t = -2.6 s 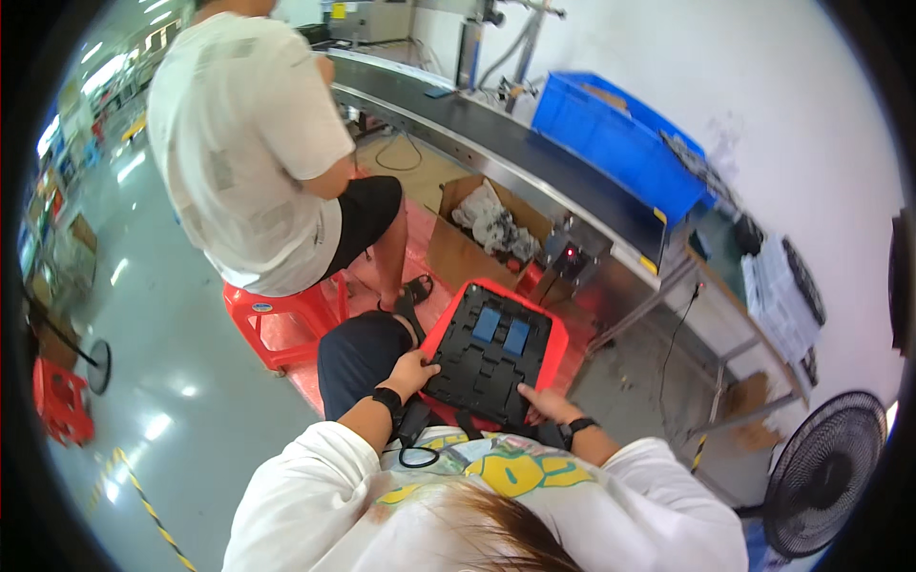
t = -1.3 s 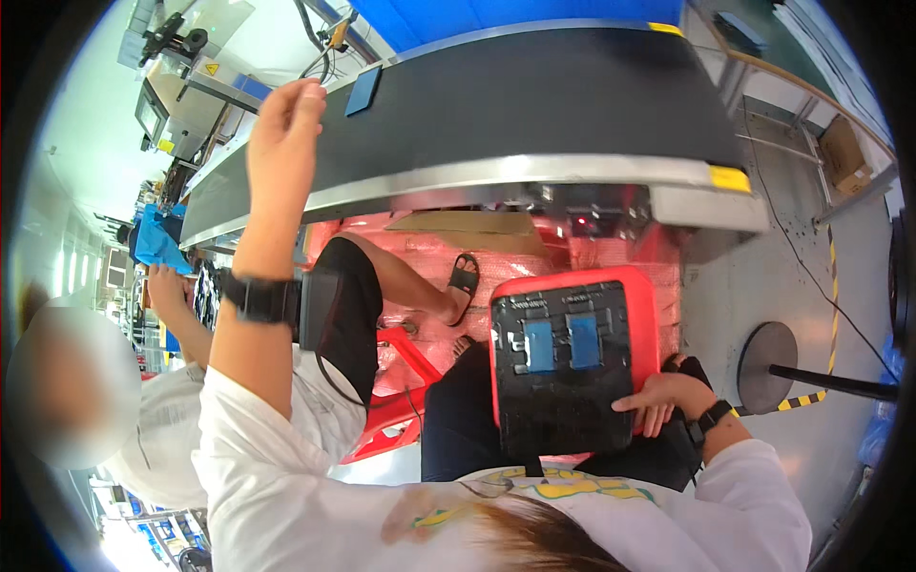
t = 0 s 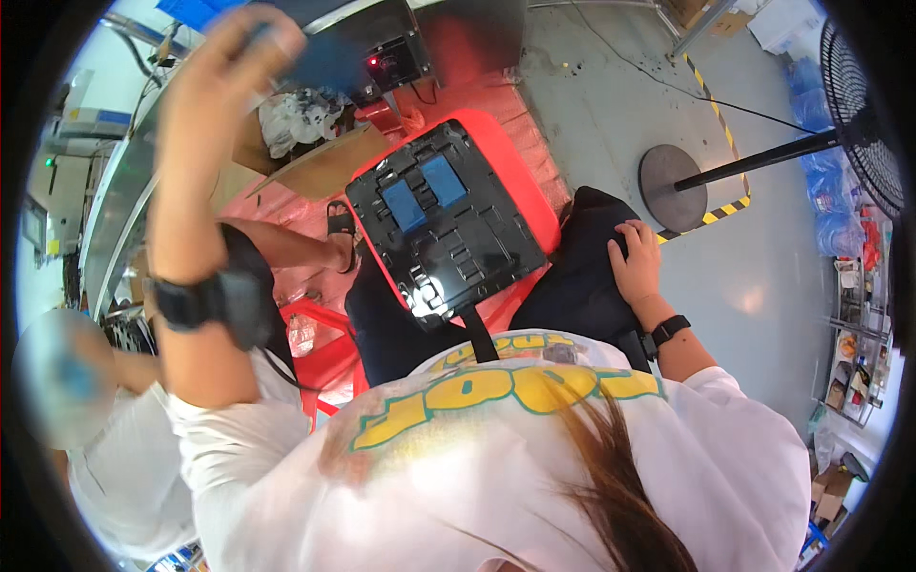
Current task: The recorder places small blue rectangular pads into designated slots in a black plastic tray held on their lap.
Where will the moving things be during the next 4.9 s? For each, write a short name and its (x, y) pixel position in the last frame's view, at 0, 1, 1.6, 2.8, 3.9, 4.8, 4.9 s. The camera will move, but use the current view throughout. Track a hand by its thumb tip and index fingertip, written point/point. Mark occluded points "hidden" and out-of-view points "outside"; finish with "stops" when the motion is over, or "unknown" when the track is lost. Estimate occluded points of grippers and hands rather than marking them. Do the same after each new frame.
small blue rectangular pad: (318, 60) (411, 268) (427, 289) (436, 288) stops
left hand: (291, 38)/(286, 34) (408, 244)/(407, 242) (428, 277)/(407, 239) (418, 174)/(378, 146) (442, 238)/(412, 203) stops
right hand: (614, 244)/(620, 230) (574, 195)/(589, 182) unknown

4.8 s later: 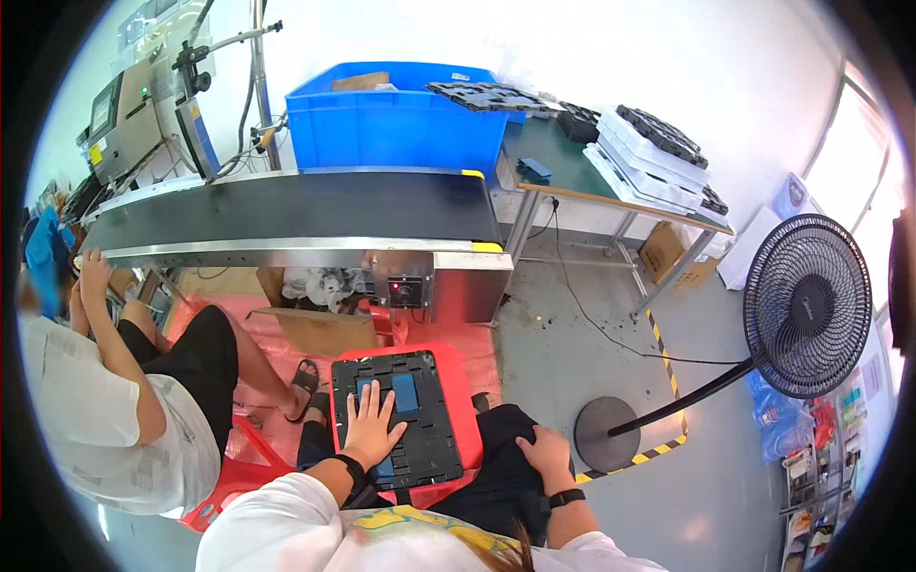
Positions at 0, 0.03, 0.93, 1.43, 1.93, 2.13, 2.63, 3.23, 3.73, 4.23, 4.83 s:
small blue rectangular pad: hidden hidden hidden (202, 204) (202, 204) (202, 204) (202, 204) (310, 179) (474, 333) (429, 448) (427, 448)
left hand: (406, 425)/(392, 392) (406, 425)/(392, 392) (406, 424)/(393, 392) (405, 425)/(392, 390) (385, 392)/(368, 362) (334, 307)/(309, 281) (266, 202)/(246, 195) (281, 178)/(264, 169) (371, 303)/(361, 312) (406, 445)/(402, 460) (406, 445)/(404, 421)
right hand: (518, 441)/(537, 432) (520, 439)/(538, 432) (530, 431)/(552, 439) (532, 434)/(551, 441) (529, 433)/(547, 439) (532, 434)/(550, 440) (535, 437)/(554, 443) (535, 438)/(554, 446) (533, 435)/(548, 442) (529, 430)/(541, 434) unknown

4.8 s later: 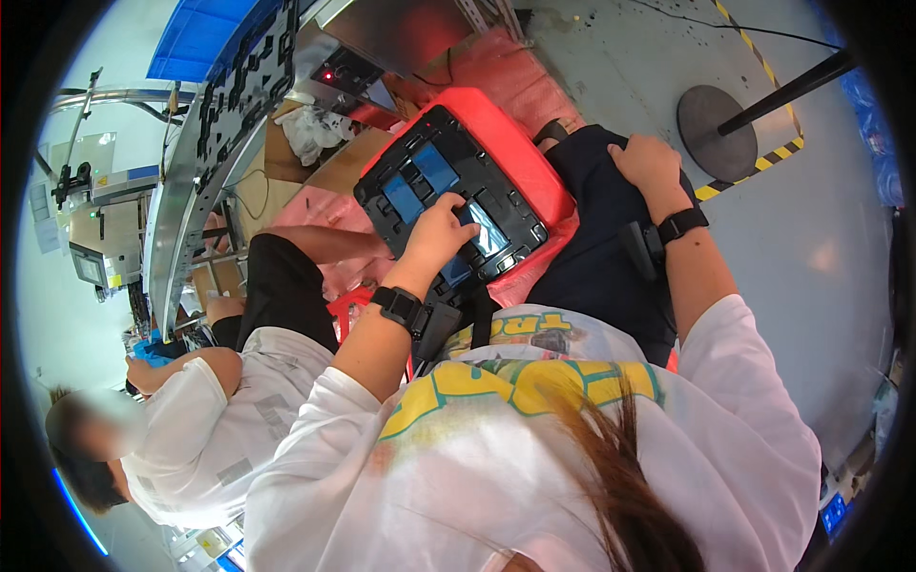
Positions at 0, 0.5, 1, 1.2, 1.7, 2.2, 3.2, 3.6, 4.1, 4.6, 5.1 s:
black plastic slotted tray: (246, 79) (246, 79) (246, 79) (246, 79) (396, 90) (402, 257) (417, 263) (416, 257) (431, 234) (457, 201) (450, 192)
left hand: (475, 229)/(461, 203) (467, 223)/(457, 203) (358, 53)/(405, 76) outside/(386, 7) (255, 118)/(286, 98) (325, 256)/(343, 254) (347, 278)/(363, 271) (345, 272)/(359, 264) (346, 243)/(363, 233) (389, 207)/(365, 198) (388, 215)/(370, 217)

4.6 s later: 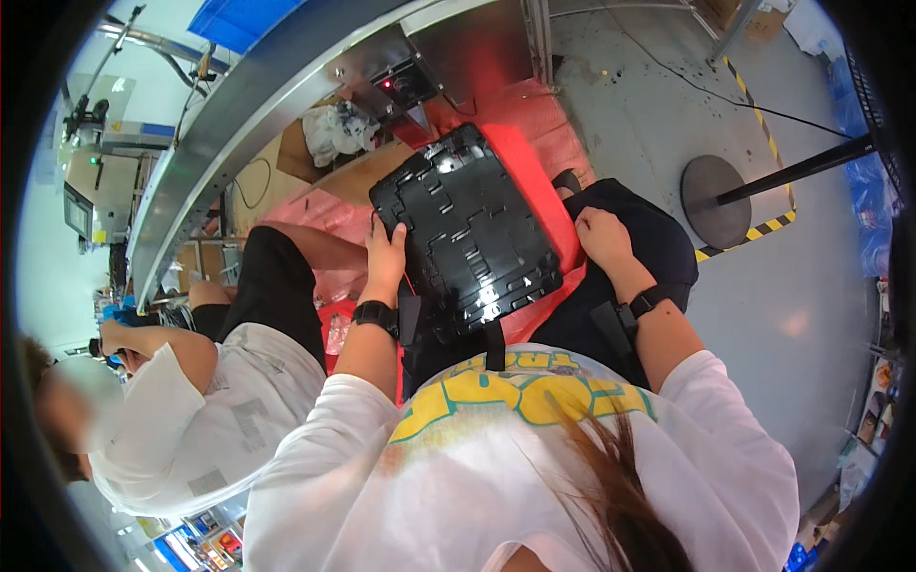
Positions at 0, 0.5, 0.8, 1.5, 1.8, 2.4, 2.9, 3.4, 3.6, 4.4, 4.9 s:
left hand: (401, 227)/(377, 214) (400, 235)/(379, 234) (401, 238)/(380, 232) (423, 237)/(387, 222) (477, 243)/(450, 208) (479, 245)/(446, 213) unknown
right hand: (579, 220)/(581, 222) (573, 220)/(574, 225) (570, 219)/(571, 227) (594, 200)/(597, 195) (623, 219)/(652, 215) (625, 219)/(655, 218) (624, 211)/(650, 211) (619, 211)/(646, 210) (623, 212)/(648, 212) (623, 221)/(645, 217) (623, 222)/(644, 218)

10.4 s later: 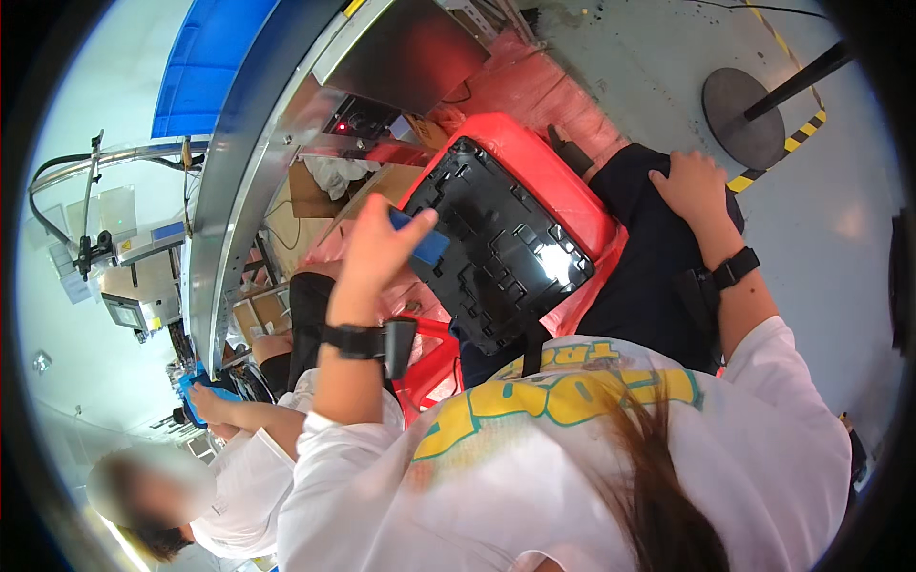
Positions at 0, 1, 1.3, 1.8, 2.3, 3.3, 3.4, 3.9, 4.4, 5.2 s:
small blue rectangular pad: (419, 237) (442, 238) (445, 236) (442, 238) (442, 238) (442, 238) (442, 238) (442, 238) (442, 238) hidden
small blue rectangular pad: hidden hidden hidden hidden hidden (225, 142) (223, 139) (211, 133) (406, 177) (474, 211)
left hand: (429, 214)/(391, 210) (460, 240)/(428, 215) (448, 239)/(423, 213) (438, 238)/(404, 220) (192, 202)/(182, 204) (217, 124)/(201, 138) (221, 120)/(206, 135) (204, 117)/(200, 106) (373, 171)/(372, 137) (469, 205)/(461, 177)

